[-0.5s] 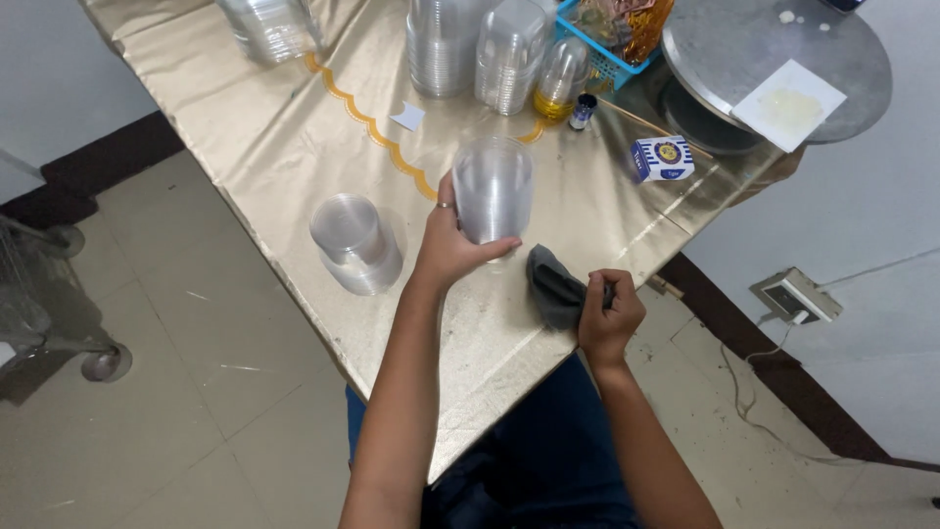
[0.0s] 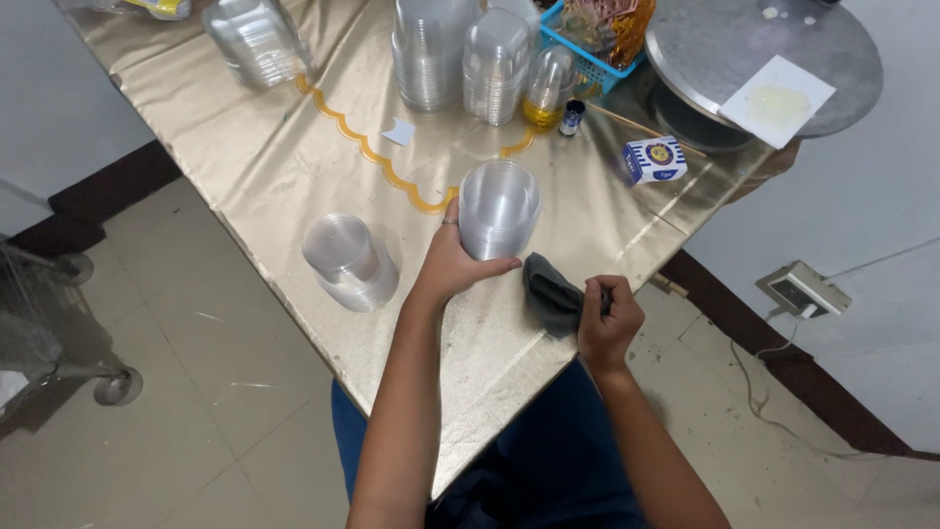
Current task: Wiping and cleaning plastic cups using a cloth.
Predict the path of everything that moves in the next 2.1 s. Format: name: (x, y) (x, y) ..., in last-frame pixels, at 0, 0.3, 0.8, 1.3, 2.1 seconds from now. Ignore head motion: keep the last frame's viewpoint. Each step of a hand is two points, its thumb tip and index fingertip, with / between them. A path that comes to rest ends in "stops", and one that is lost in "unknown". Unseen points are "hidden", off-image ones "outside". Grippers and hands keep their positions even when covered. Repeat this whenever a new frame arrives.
dark gray cloth: (554, 295) (552, 293) (548, 293) (541, 298) (506, 298)
left hand: (517, 267)/(474, 190) (515, 267)/(469, 191) (488, 264)/(448, 186) (431, 263)/(417, 240) (383, 247)/(301, 217)
right hand: (593, 279)/(594, 283) (592, 279)/(591, 283) (586, 278)/(587, 283) (571, 281)/(576, 285) (535, 296)/(527, 295)

